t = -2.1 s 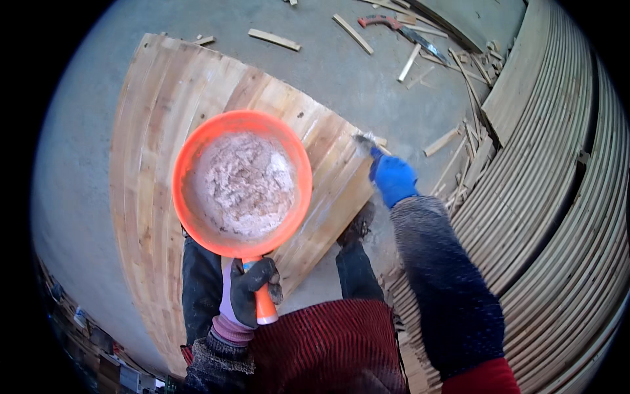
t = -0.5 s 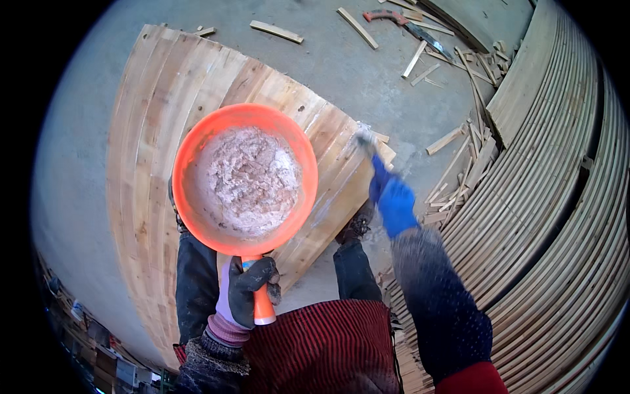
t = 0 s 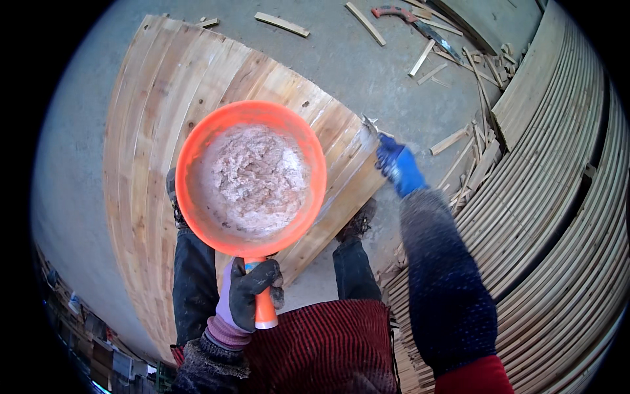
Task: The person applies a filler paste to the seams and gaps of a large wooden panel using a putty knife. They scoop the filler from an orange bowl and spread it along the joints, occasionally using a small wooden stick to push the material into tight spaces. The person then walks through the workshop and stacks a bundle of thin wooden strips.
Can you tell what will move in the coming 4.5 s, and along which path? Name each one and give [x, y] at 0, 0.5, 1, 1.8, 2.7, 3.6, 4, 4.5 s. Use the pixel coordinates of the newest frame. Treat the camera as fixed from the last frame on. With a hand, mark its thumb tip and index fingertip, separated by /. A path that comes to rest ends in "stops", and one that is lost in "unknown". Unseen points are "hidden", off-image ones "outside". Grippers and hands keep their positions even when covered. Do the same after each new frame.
orange bowl of filler with handle: [251, 179] [248, 182] [251, 180] [251, 180] [248, 182] [241, 183] [235, 187] [236, 191]
putty knife: [377, 134] [361, 151] [373, 147] [379, 157] [376, 120] [375, 144] [378, 137] [327, 43]
left hand: [268, 269]/[267, 256] [269, 268]/[270, 252] [272, 270]/[273, 253] [274, 268]/[274, 255] [269, 271]/[269, 255] [270, 264]/[272, 250] [281, 257]/[278, 242] [290, 267]/[287, 250]
right hand: [371, 152]/[370, 141] [381, 180]/[370, 149] [380, 165]/[375, 149] [395, 174]/[382, 149] [391, 133]/[389, 127] [389, 161]/[382, 146] [388, 155]/[383, 138] [338, 54]/[335, 46]

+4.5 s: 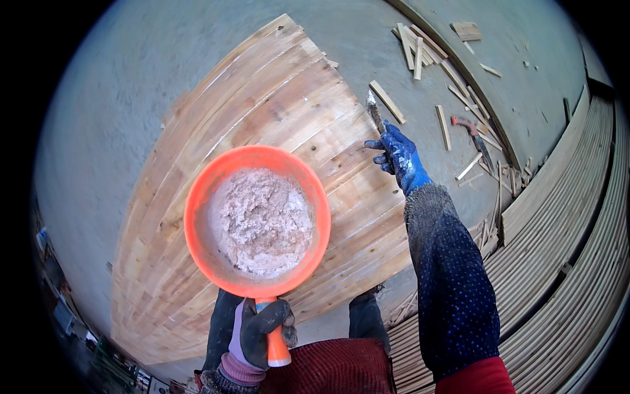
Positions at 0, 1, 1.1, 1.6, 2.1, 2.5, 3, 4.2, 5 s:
orange bowl of filler with handle: [257, 222] [247, 224] [250, 224] [242, 222] [237, 223] [231, 226] [227, 229] [214, 233] [254, 297]
putty knife: [377, 119] [362, 125] [363, 125] [362, 130] [368, 108] [363, 121] [386, 112] [413, 119] outside
left hand: [281, 309]/[282, 293] [270, 327]/[274, 317] [270, 325]/[274, 316] [265, 326]/[275, 321] [265, 332]/[275, 329] [257, 341]/[270, 337] [253, 348]/[269, 343] [283, 348]/[284, 329] outside/[366, 377]
right hand: [384, 132]/[382, 124] [377, 156]/[370, 129] [374, 150]/[370, 128] [373, 146]/[369, 133] [385, 119]/[387, 124] [379, 133]/[377, 128] [391, 125]/[389, 120] [445, 140]/[419, 126] outside/[452, 358]

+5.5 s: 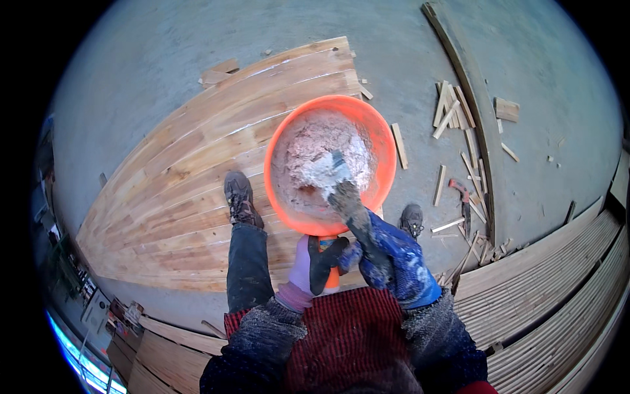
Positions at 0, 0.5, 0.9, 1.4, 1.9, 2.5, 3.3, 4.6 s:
orange bowl of filler with handle: [330, 165] [274, 170] [261, 165] [261, 162] [259, 158] [257, 155] [259, 154] [268, 153]
putty knife: [348, 201] [392, 144] [380, 144] [366, 136] [369, 134] [371, 151] [373, 126] [380, 123]
left hand: [345, 242]/[344, 232] [301, 234]/[304, 226] [288, 234]/[291, 225] [285, 234]/[290, 231] [282, 231]/[291, 223] [282, 225]/[292, 215] stops
right hand: [388, 219]/[353, 215] [400, 155]/[389, 149] [381, 149]/[376, 145] [360, 163]/[370, 143] [381, 166]/[377, 139] [383, 165]/[380, 156] [381, 141]/[379, 137] [387, 139]/[387, 131]

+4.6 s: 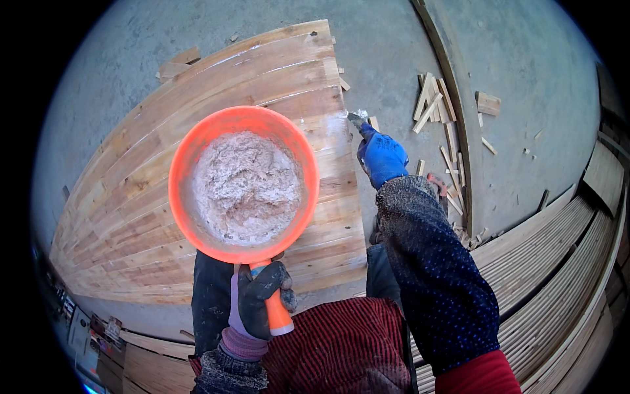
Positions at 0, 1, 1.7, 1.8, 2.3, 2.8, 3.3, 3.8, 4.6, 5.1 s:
orange bowl of filler with handle: [244, 184] [247, 183] [248, 181] [246, 184] [254, 182] [255, 177] [251, 175] [260, 183] [328, 188] [478, 211]
putty knife: [359, 123] [350, 139] [361, 118] [352, 122] [326, 212] [376, 124] [358, 134] [374, 165] [367, 219] [509, 182]
left hand: [276, 270]/[279, 253] [276, 269]/[280, 255] [278, 269]/[282, 253] [278, 268]/[279, 254] [284, 262]/[280, 249] [283, 258]/[284, 250] [282, 257]/[284, 251] [283, 260]/[278, 248] [333, 274]/[332, 266] [487, 336]/[483, 313]
right hand: [367, 141]/[366, 131] [357, 170]/[357, 147] [372, 146]/[370, 121] [365, 154]/[363, 135] [365, 250]/[346, 221] [383, 133]/[376, 127] [363, 141]/[357, 139] [379, 207]/[372, 184] [437, 302]/[443, 286] [446, 290]/[446, 284]

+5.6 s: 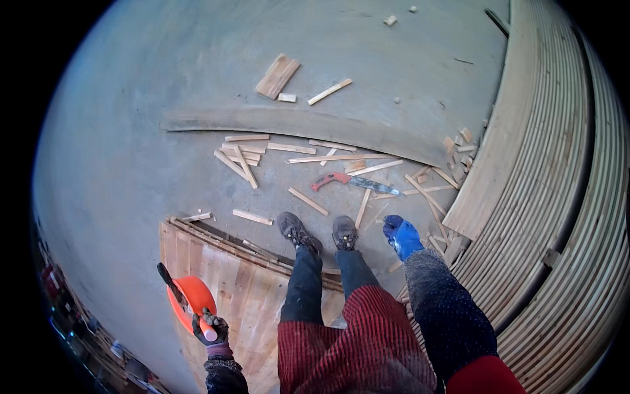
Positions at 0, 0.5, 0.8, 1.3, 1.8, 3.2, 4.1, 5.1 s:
orange bowl of filler with handle: [191, 303] [223, 304] [227, 303] stops
putty knife: [172, 287] [196, 299] [203, 300] stops
small wooden stick: [328, 157] [328, 157] [328, 157] [330, 155] [327, 182] [210, 231] stops
long thin wooden strip: [341, 158] [341, 158] [341, 158] [341, 158] [337, 182] [236, 205] stops
left hand: [193, 314]/[203, 309] [230, 313]/[235, 307] [244, 311]/[251, 307] [248, 327]/[257, 323] [244, 304]/[242, 298] [244, 261]/[236, 263] [251, 251]/[236, 263] [256, 254]/[241, 260]
right hand: [386, 227]/[388, 222] [332, 175]/[333, 171] [320, 164]/[327, 163] [325, 161]/[328, 162] [332, 194]/[330, 197] [224, 220]/[222, 218] [222, 221]/[216, 223] [221, 222]/[214, 226]

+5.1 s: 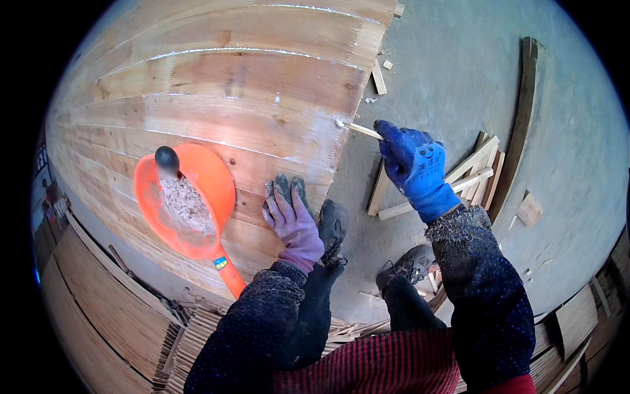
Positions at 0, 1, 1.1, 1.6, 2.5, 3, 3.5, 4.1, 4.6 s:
orange bowl of filler with handle: [185, 201] [185, 201] [185, 201] [185, 201] [185, 201] [185, 201] [192, 193] [257, 232] [256, 307]
putty knife: [169, 165] [169, 165] [169, 165] [169, 165] [169, 165] [169, 165] [200, 145] [288, 247] [371, 156]
small wooden stick: [364, 130] [359, 125] [358, 127] [351, 124] [364, 115] [449, 109] [441, 119] stops
left hand: [306, 200]/[289, 183] [309, 199]/[297, 180] [306, 198]/[297, 180] [303, 196]/[296, 179] [316, 197]/[292, 177] [313, 204]/[285, 181] [211, 248]/[200, 232] [298, 299]/[290, 286] [309, 347]/[302, 338]
right hand: [391, 148]/[381, 127] [364, 134]/[364, 127] [364, 134]/[364, 128] [350, 145]/[355, 133] [405, 106]/[387, 91] [440, 148]/[455, 125] [322, 222]/[314, 178] [328, 265]/[304, 229] [393, 203]/[390, 166]

